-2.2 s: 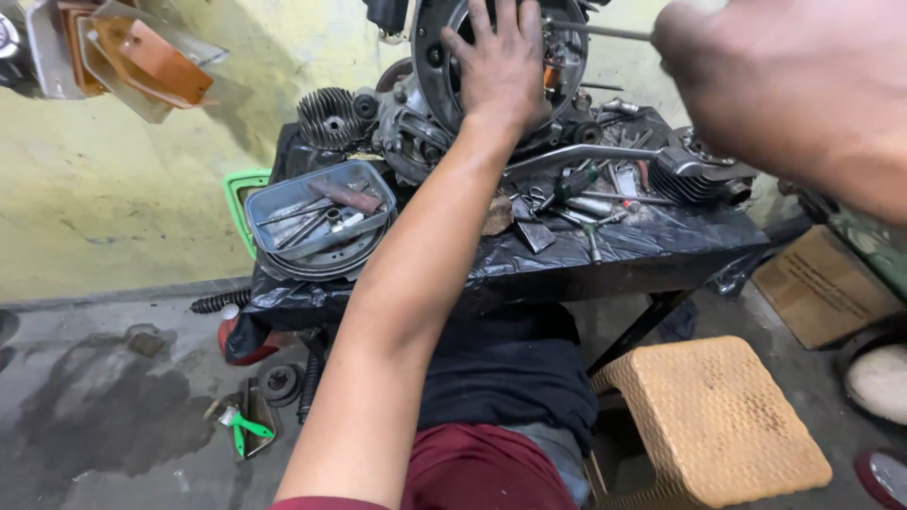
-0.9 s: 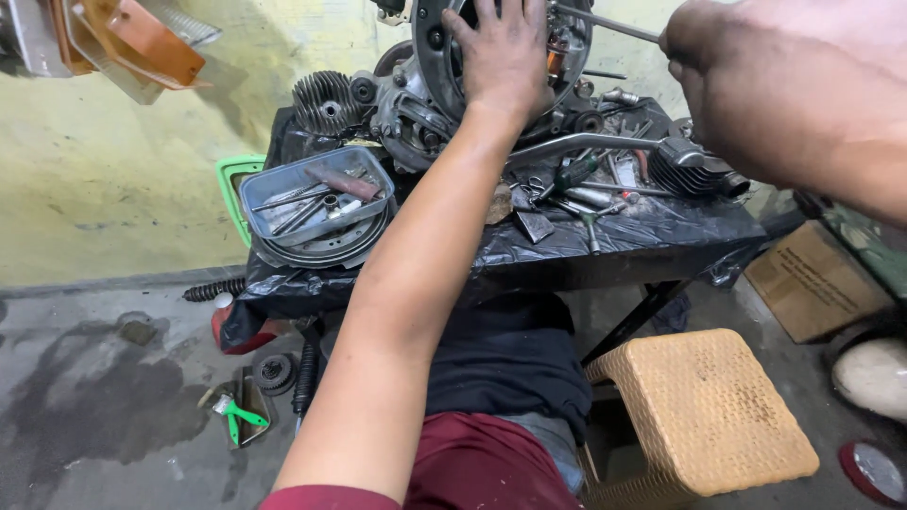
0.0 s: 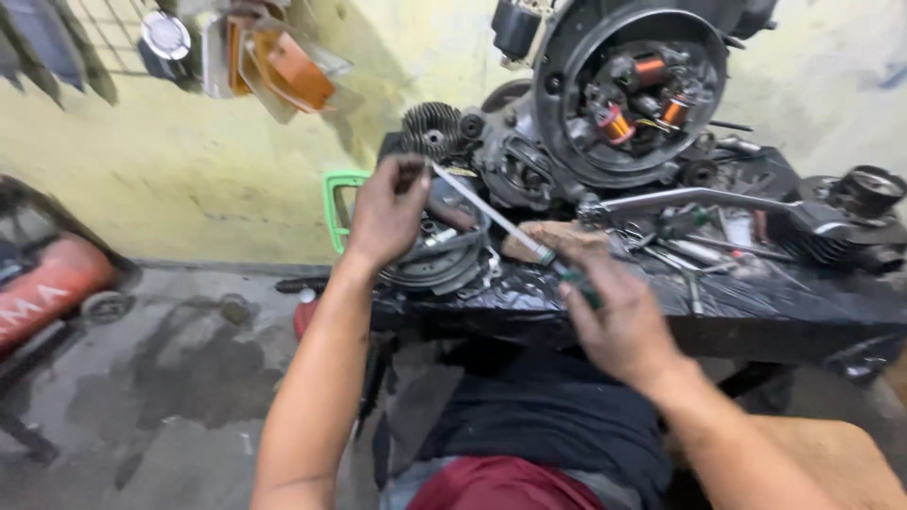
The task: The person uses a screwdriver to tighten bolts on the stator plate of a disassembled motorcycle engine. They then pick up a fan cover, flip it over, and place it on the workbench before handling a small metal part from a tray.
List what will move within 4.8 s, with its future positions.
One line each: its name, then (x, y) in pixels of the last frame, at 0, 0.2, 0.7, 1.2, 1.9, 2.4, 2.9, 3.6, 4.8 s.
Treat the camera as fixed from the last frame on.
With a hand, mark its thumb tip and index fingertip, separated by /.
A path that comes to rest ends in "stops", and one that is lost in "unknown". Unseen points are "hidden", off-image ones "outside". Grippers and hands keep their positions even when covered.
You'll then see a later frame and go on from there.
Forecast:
green-handled screwdriver: (522, 238) (473, 205) (464, 179) (501, 218) (499, 224) stops
left hand: (431, 177)/(426, 159) (426, 194)/(422, 168) (458, 225)/(448, 200) (456, 223)/(443, 205) (453, 220)/(441, 201) (453, 219)/(441, 202) (453, 215)/(440, 195) (486, 233)/(485, 207) (495, 237)/(489, 212)
right hand: (566, 286)/(562, 251) (506, 259)/(506, 233) (500, 234)/(500, 203) (505, 239)/(512, 220) (495, 252)/(506, 236) stops

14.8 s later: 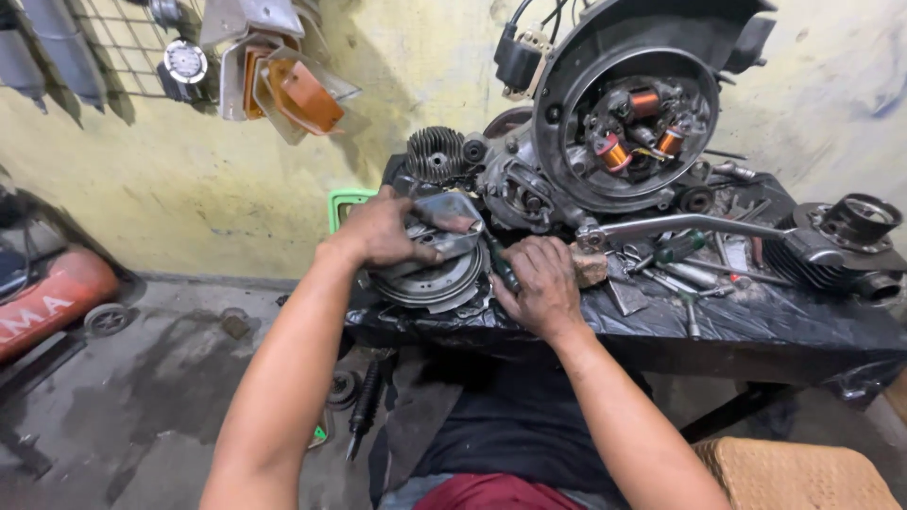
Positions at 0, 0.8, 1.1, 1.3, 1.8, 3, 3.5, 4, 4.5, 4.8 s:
clear plastic tray of tools: (425, 227) (404, 220) (383, 156) (400, 177) (401, 196) (403, 208) stops
round finned flywheel fan: (427, 271) (427, 271) (427, 271) (422, 259) (424, 263) (423, 290) (407, 284) (390, 251) (408, 232) (435, 232)
left hand: (444, 264)/(417, 218) (348, 218)/(355, 214) (337, 186)/(339, 187) (345, 183)/(351, 186) (363, 201)/(368, 210) (392, 247)/(395, 258) (403, 272)/(386, 262) (356, 255)/(342, 252) (386, 248)/(370, 242) (403, 252)/(385, 229)
right hand: (491, 277)/(501, 256) (483, 290)/(488, 263) (441, 312)/(447, 273) (427, 334)/(422, 280) (432, 319)/(438, 289) (434, 345)/(449, 311) (447, 314)/(443, 311) (416, 308)/(417, 258) (468, 267)/(472, 225) (461, 326)/(480, 262)

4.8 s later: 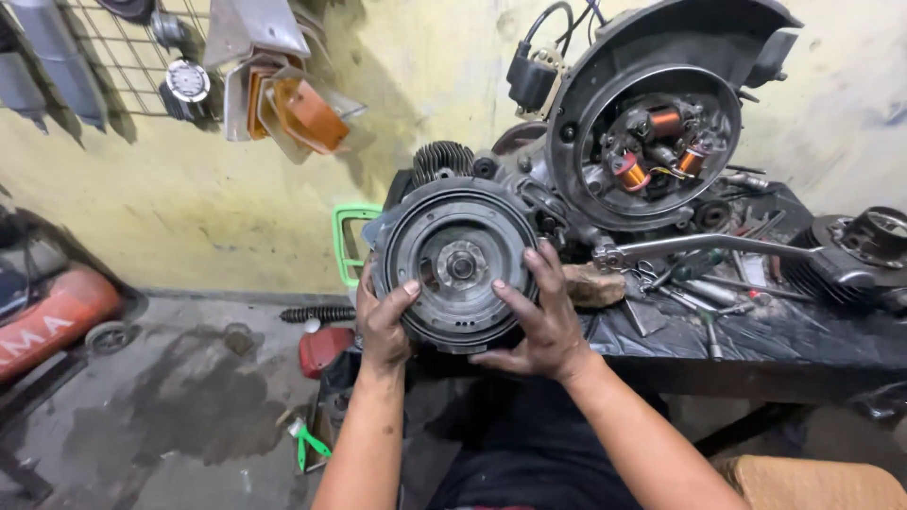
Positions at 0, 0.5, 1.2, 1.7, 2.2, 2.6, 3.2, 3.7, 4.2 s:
round finned flywheel fan: (459, 265) (499, 268) (504, 249) (532, 252) (589, 261) (622, 254) (600, 253) (636, 214) (684, 162)
left hand: (417, 275)/(396, 250) (452, 289)/(430, 258) (469, 272)/(436, 245) (484, 265)/(461, 241) (508, 254)/(502, 193) (569, 257)/(532, 188) (566, 199)/(539, 192) (599, 225)/(557, 179) (667, 124)/(648, 79)
right hand: (476, 348)/(496, 283) (521, 320)/(526, 293) (543, 315)/(545, 274) (552, 323)/(551, 317) (613, 313)/(646, 290) (648, 308)/(645, 322) (647, 275)/(642, 268) (672, 265)/(662, 263) (693, 223)/(747, 197)

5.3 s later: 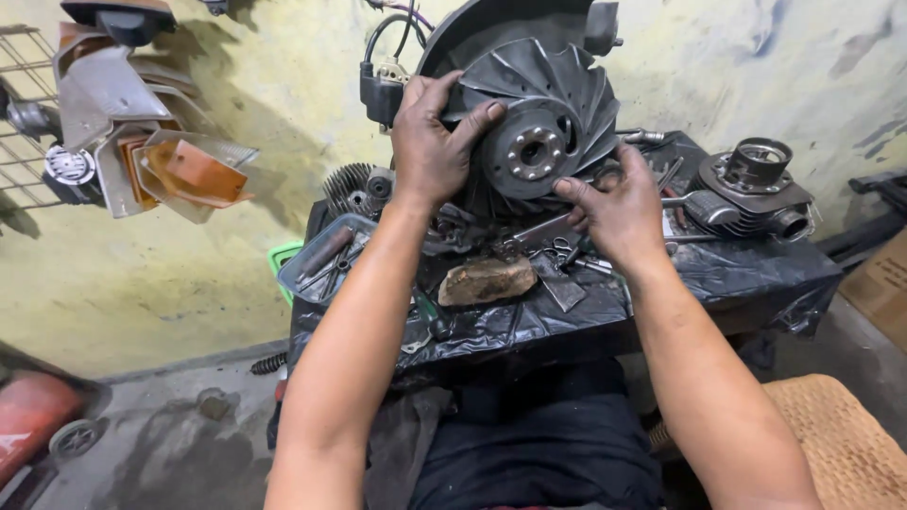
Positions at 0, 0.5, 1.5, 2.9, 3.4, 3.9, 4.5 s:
clear plastic tray of tools: (329, 258) (329, 258) (329, 258) (329, 258) (329, 258) (329, 258) (348, 250)
left hand: (495, 108)/(465, 74) (492, 103)/(459, 69) (499, 202)/(441, 99) (489, 191)/(453, 83) (506, 194)/(448, 102) (512, 185)/(466, 141) (345, 264)/(304, 249)
right hand: (553, 184)/(584, 154) (551, 180)/(588, 147) (540, 210)/(611, 110) (547, 215)/(589, 132) (555, 201)/(588, 134) (568, 182)/(602, 124) (555, 198)/(598, 145)

